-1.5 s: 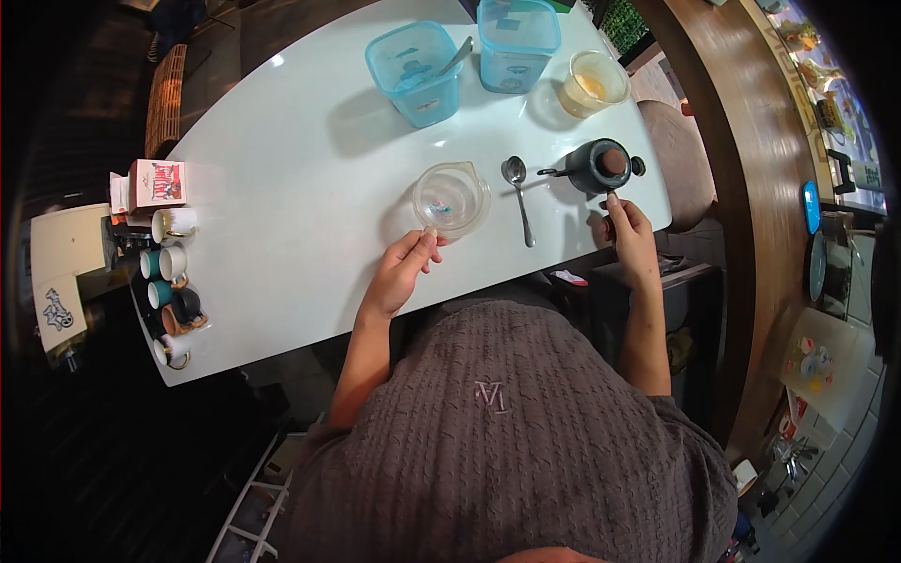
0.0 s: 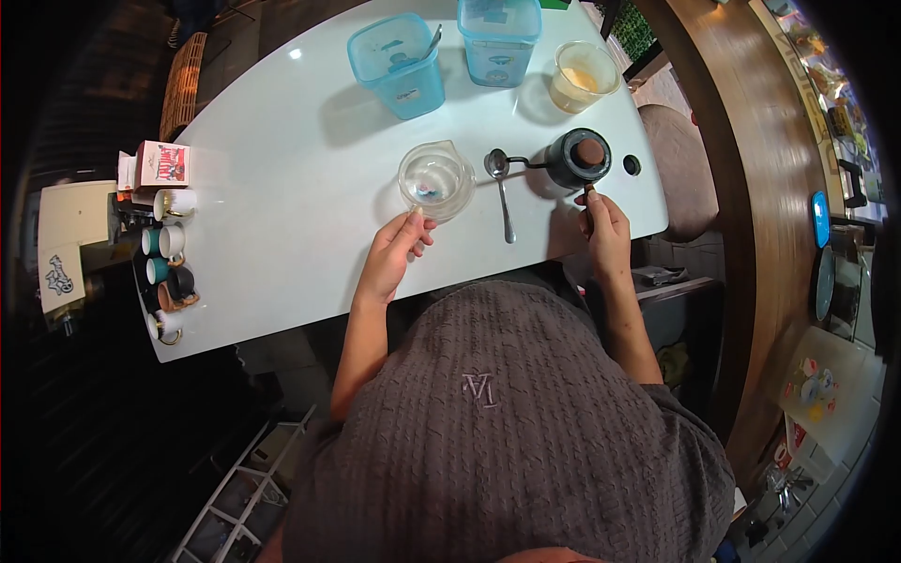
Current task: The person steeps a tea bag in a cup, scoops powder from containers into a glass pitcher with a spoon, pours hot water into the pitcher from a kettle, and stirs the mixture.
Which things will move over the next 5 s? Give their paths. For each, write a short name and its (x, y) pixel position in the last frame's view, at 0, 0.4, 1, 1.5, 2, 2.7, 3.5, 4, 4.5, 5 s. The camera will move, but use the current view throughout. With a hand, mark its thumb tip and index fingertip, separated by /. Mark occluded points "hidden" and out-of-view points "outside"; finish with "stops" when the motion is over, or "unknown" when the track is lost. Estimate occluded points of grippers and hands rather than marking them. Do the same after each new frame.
black gooseneck kettle with wooden handle: (576, 159) (577, 159) (577, 159) (577, 159) (577, 159) (613, 203) (581, 468) (612, 510) (631, 508) (639, 528)
black kettle lid with wooden knob: (588, 152) (589, 153) (633, 170) (620, 186) stops
steel and black electric kettle: hidden hidden hidden hidden hidden (610, 526) (610, 526) (612, 532) (618, 554) outside
left hand: (414, 212)/(435, 226) (408, 205)/(431, 221) (405, 203)/(427, 216) (400, 211)/(405, 215) (562, 228)/(553, 222) (607, 275)/(609, 272) (548, 501)/(545, 496) (589, 543)/(583, 541) (608, 541)/(605, 538) (623, 544)/(619, 541)
right hand: (593, 194)/(576, 206) (579, 171)/(601, 141) (625, 177)/(642, 161) (614, 193)/(628, 178) (670, 232)/(684, 220) (662, 388)/(672, 382) (576, 537)/(580, 534) (596, 542)/(590, 539) outside outside

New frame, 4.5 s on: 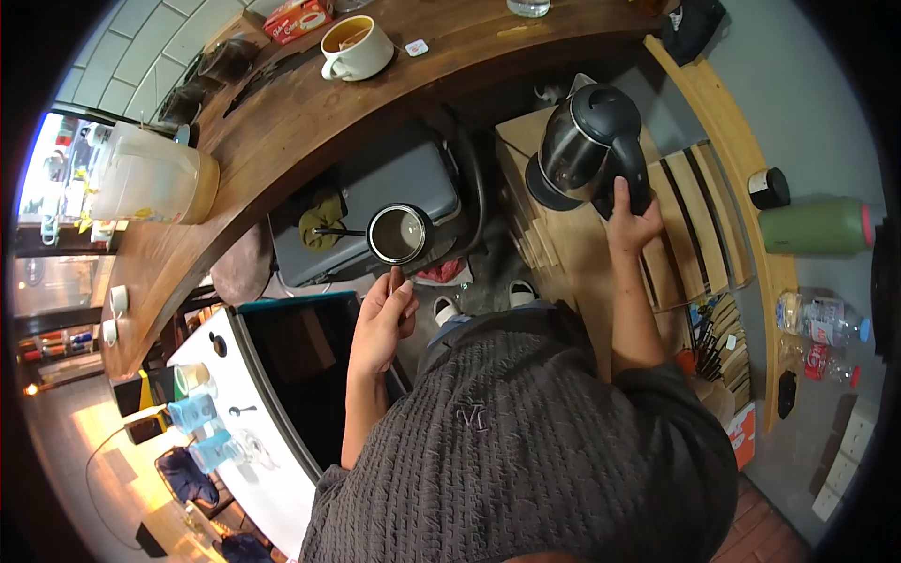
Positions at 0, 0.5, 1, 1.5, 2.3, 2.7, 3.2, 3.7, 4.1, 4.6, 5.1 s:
black gooseneck kettle with wooden handle: (400, 235) (414, 204) (427, 212) (430, 209) (423, 212) (413, 211) (406, 209) (406, 207) (411, 206) stops
steel and black electric kettle: (586, 145) (546, 199) (492, 227) (477, 204) (484, 187) (459, 184) (456, 180) (464, 183) (470, 182) stops
left hand: (407, 283)/(409, 287) (396, 255)/(393, 267) (403, 263)/(399, 278) (409, 264)/(405, 276) (408, 265)/(405, 281) (401, 265)/(399, 281) (397, 262)/(395, 272) (396, 257)/(399, 269) (401, 257)/(404, 270) stops
right hand: (616, 178)/(627, 184) (635, 177)/(646, 169) (522, 181)/(565, 165) (477, 144)/(533, 117) (465, 129)/(507, 72) (428, 121)/(481, 79) (428, 115)/(490, 85) (438, 118)/(493, 85) (448, 115)/(505, 88) (450, 115)/(509, 91) (441, 116)/(504, 91)

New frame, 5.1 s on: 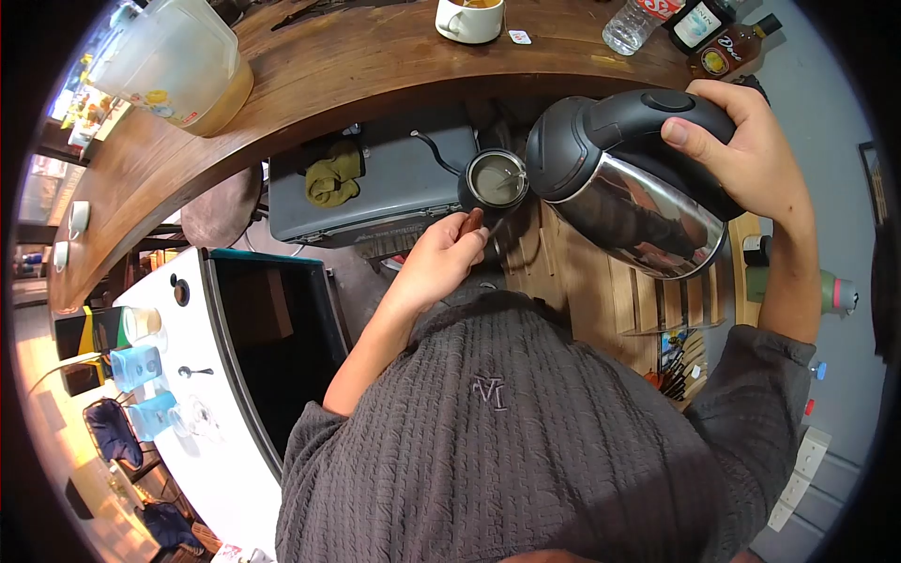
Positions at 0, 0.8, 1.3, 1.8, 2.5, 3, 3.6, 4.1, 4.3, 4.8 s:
black gooseneck kettle with wooden handle: (494, 183) (500, 184) (501, 184) (501, 181) (501, 175) (512, 171) (526, 172) (533, 173) (533, 175) (528, 183)
steel and black electric kettle: (626, 183) (630, 185) (631, 182) (630, 179) (633, 174) (644, 174) (662, 182) (671, 188) (671, 190) (661, 197)
left hand: (485, 232)/(479, 247) (491, 233)/(483, 248) (491, 231)/(482, 242) (487, 226)/(480, 237) (486, 219)/(478, 229) (499, 214)/(490, 222) (513, 215)/(506, 224) (519, 216)/(513, 232) (519, 218)/(512, 234) (514, 228)/(507, 239)
right hand: (662, 129)/(684, 131) (663, 133)/(683, 131) (666, 128)/(689, 131) (666, 122)/(690, 128) (667, 120)/(688, 123) (679, 120)/(695, 125) (696, 128)/(711, 128) (703, 140)/(721, 145) (703, 143)/(716, 144) (694, 150)/(710, 143)

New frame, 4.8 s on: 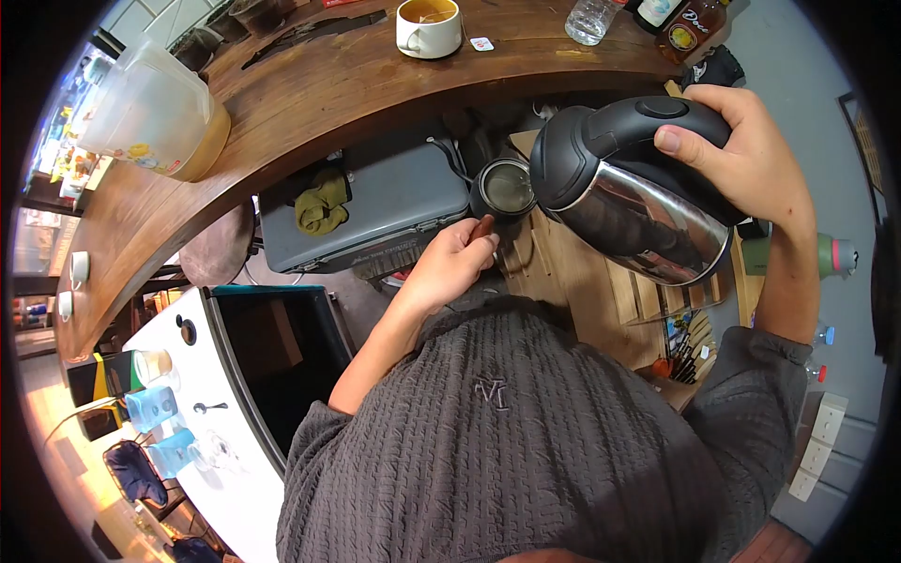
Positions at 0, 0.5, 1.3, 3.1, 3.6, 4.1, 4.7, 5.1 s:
black gooseneck kettle with wooden handle: (504, 191) (486, 198) (474, 204) stops
steel and black electric kettle: (631, 190) (607, 193) (599, 204) (600, 195) (600, 195) (604, 193) stops
left hand: (496, 238)/(490, 249) (486, 241)/(476, 258) (475, 250)/(466, 269) (480, 246)/(472, 261) (480, 248)/(469, 268) stops
right hand: (657, 137)/(677, 126) (634, 138)/(660, 122) (623, 154)/(650, 131) (630, 145)/(654, 125) (628, 146)/(652, 127) (632, 146)/(651, 119) (633, 148)/(652, 117) (635, 151)/(658, 130)

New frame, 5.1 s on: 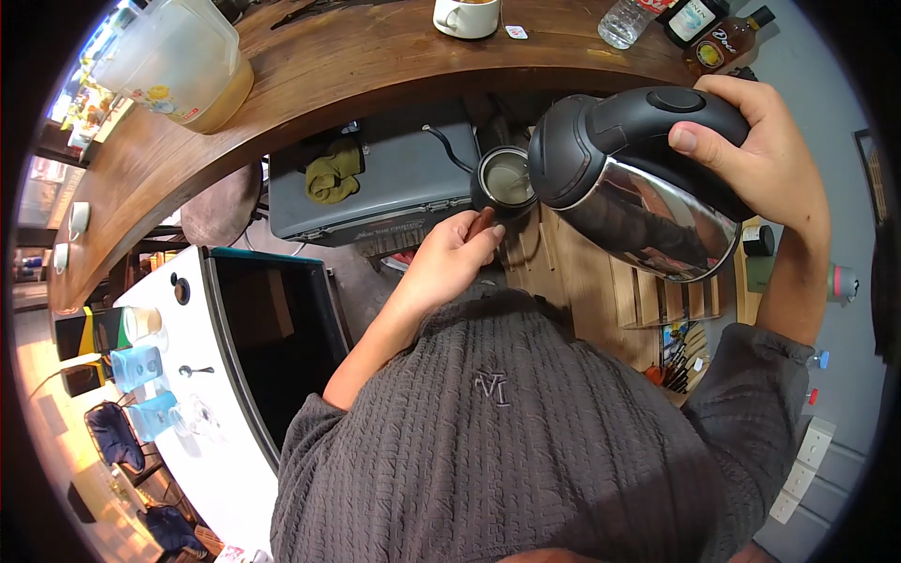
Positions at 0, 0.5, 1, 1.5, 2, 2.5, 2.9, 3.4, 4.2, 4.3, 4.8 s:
right hand: (670, 138)/(689, 126) (670, 145)/(692, 132) (672, 148)/(692, 131) (675, 144)/(695, 124) (669, 146)/(689, 123) (666, 137)/(686, 113) (663, 138)/(685, 115) (659, 146)/(682, 117) (669, 139)/(690, 105) (655, 145)/(679, 112) (670, 135)/(693, 102)

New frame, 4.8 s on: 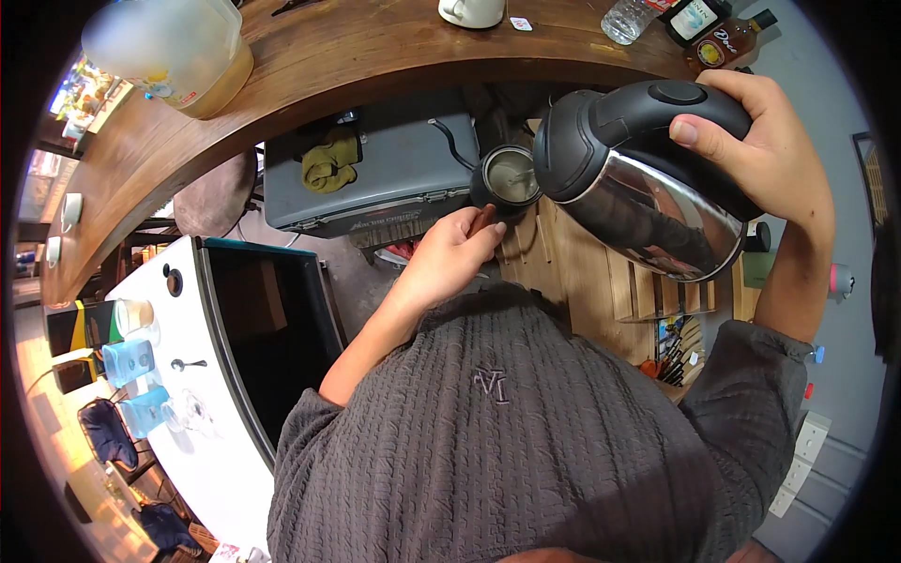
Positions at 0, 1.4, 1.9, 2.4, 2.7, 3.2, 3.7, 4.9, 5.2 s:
black gooseneck kettle with wooden handle: (508, 179) (513, 166) (523, 170) (533, 172) (535, 171) (534, 169) (530, 165) (521, 173) hidden
steel and black electric kettle: (641, 179) (641, 167) (651, 165) (664, 168) (667, 165) (663, 163) (659, 157) stops
left hand: (502, 228)/(489, 242) (507, 212)/(490, 228) (515, 217)/(496, 233) (525, 216)/(506, 232) (527, 214)/(509, 231) (528, 212)/(509, 230) (521, 212)/(501, 232) (512, 218)/(492, 237) unknown
right hand: (681, 127)/(701, 97) (676, 127)/(693, 103) (685, 128)/(699, 94) (702, 123)/(715, 90) (698, 123)/(710, 90) (702, 114)/(716, 80) (701, 105)/(714, 71) (706, 99)/(720, 62) (695, 102)/(709, 66)

